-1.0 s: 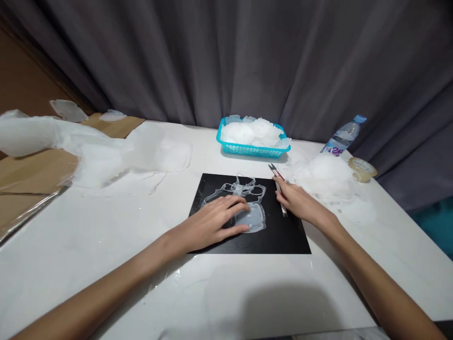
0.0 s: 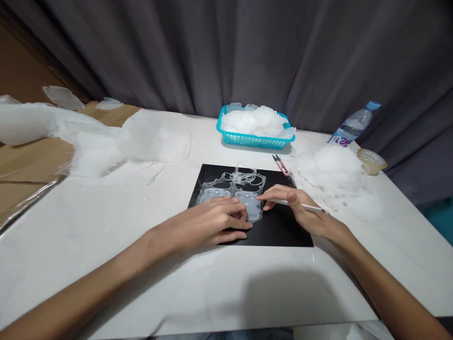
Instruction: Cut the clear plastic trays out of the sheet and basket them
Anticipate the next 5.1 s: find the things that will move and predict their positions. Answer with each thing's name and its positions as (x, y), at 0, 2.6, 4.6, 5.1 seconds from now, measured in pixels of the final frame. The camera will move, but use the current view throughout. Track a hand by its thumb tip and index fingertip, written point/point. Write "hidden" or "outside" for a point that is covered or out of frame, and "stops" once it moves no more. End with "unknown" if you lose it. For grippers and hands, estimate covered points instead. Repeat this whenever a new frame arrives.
white craft knife: (297, 205) (285, 237) (275, 236) (279, 242)
left hand: (247, 236)/(255, 231) (236, 233)/(240, 239) (233, 233)/(238, 244) unknown
right hand: (292, 195)/(257, 201) (259, 231)/(253, 231) (255, 230)/(248, 229) (256, 229)/(249, 230)

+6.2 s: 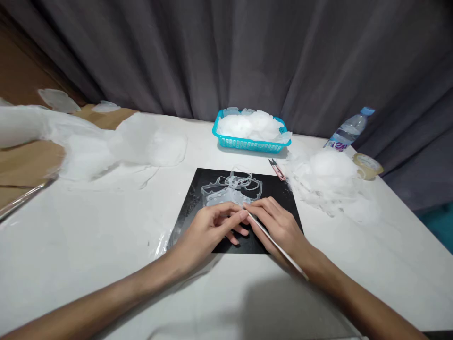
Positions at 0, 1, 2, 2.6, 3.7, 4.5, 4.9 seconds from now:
white craft knife: (275, 244) (302, 213) (278, 239) (280, 244) (289, 239) (274, 241) (274, 244)
clear hinged plastic tray: (228, 199) (243, 206) (236, 223) (234, 223) (229, 206) (225, 199) (228, 204)
left hand: (250, 212)/(251, 220) (244, 209)/(233, 184) (240, 210)/(245, 214) (245, 210)/(237, 219) (230, 186)/(224, 189) (241, 205)/(225, 195) (244, 206)/(235, 201)
right hand: (251, 219)/(243, 211) (265, 205)/(253, 205) (251, 216)/(240, 212) (253, 215)/(246, 216) (266, 206)/(260, 203) (253, 209)/(250, 211) (252, 213)/(248, 214)

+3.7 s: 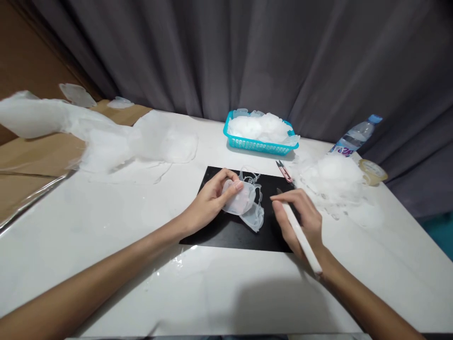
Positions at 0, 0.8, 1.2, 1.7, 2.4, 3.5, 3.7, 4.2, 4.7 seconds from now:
white craft knife: (300, 235) (284, 237) (284, 240) (285, 238) (288, 241) (288, 244) (289, 244) (294, 232) (293, 238)
clear hinged plastic tray: (242, 202) (240, 195) (242, 200) (242, 205) (242, 206) (242, 208) (242, 207) (249, 224) (249, 225)
left hand: (244, 183)/(238, 186) (255, 201)/(239, 191) (258, 202)/(247, 198) (258, 202)/(248, 202) (258, 207)/(246, 202) (258, 210)/(249, 205) (259, 209)/(250, 204) (262, 222)/(253, 208) (263, 220)/(260, 217)
right hand: (278, 203)/(272, 201) (264, 206)/(262, 208) (263, 210)/(260, 211) (258, 215)/(259, 208) (265, 211)/(260, 211) (265, 215)/(258, 215) (265, 215)/(259, 214) (271, 206)/(267, 201) (266, 212)/(255, 202)

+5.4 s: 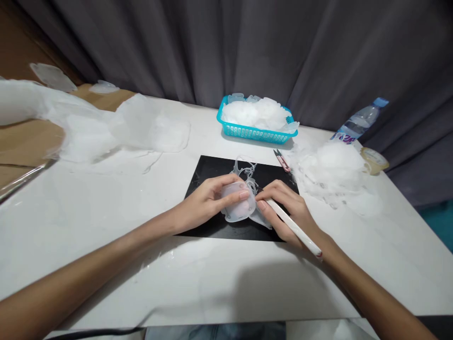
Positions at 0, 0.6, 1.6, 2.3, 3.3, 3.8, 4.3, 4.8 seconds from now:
white craft knife: (292, 225) (304, 212) (306, 207) (304, 210) (299, 223) (281, 230) (296, 231) (288, 238)
right hand: (261, 203)/(255, 206) (271, 195)/(268, 189) (269, 198)/(275, 201) (266, 201)/(271, 204) (262, 205)/(265, 207) (263, 201)/(260, 205) (266, 203)/(267, 206) (267, 204)/(265, 208)

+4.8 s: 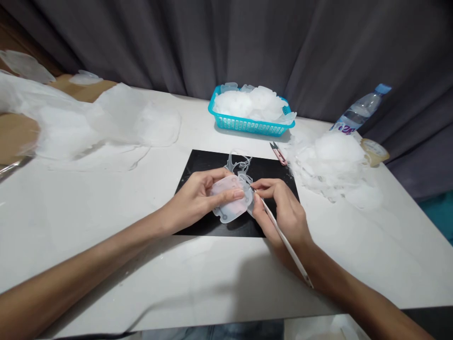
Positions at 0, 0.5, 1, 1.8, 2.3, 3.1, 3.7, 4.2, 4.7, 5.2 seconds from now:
white craft knife: (282, 237) (281, 235) (313, 232) (279, 232) (289, 194) (277, 188) (281, 207) (270, 214) (269, 215) (278, 221)
clear hinged plastic tray: (233, 198) (233, 197) (232, 195) (233, 199) (242, 212) (239, 199) (241, 193) stops
left hand: (247, 194)/(241, 194) (248, 193)/(242, 195) (242, 190)/(238, 189) (243, 196)/(240, 195) (250, 208)/(246, 208) (236, 205)/(238, 171) (229, 215)/(236, 205) stops
right hand: (261, 200)/(258, 205) (261, 196)/(257, 201) (274, 195)/(273, 203) (257, 196)/(253, 203) (272, 176)/(265, 186) (270, 175)/(268, 190) (245, 210)/(244, 214) (240, 218)/(238, 217) (239, 219)/(238, 220) (249, 218)/(245, 225)

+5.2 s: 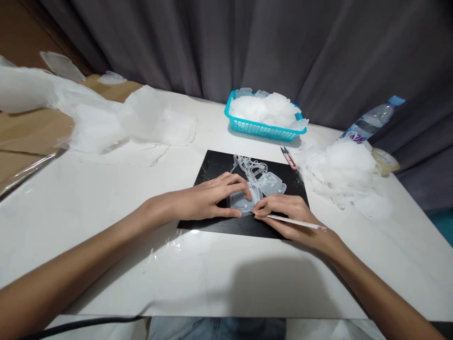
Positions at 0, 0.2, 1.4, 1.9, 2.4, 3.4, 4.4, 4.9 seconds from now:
white craft knife: (291, 221) (284, 226) (289, 222) (350, 170) (331, 198) (279, 212) (292, 182) hidden
clear hinged plastic tray: (256, 192) (257, 192) (262, 185) (296, 156) (260, 191) (245, 193) (248, 206) (250, 206)
tangled plastic trimming strands: (250, 168) (250, 168) (250, 168) (270, 173) (265, 170) (268, 176) (271, 174) (282, 172)
left hand: (243, 214)/(252, 203) (243, 215)/(252, 202) (250, 198)/(246, 205) (239, 200)/(234, 205) (260, 198)/(254, 195) (260, 195)/(247, 184) (256, 208)/(250, 202) (254, 211)/(251, 204)
right hand: (263, 217)/(259, 223) (257, 219)/(252, 225) (261, 206)/(258, 210) (320, 150)/(321, 152) (305, 172)/(278, 189) (263, 197)/(264, 204) (296, 176)/(292, 177) (382, 122)/(375, 126)

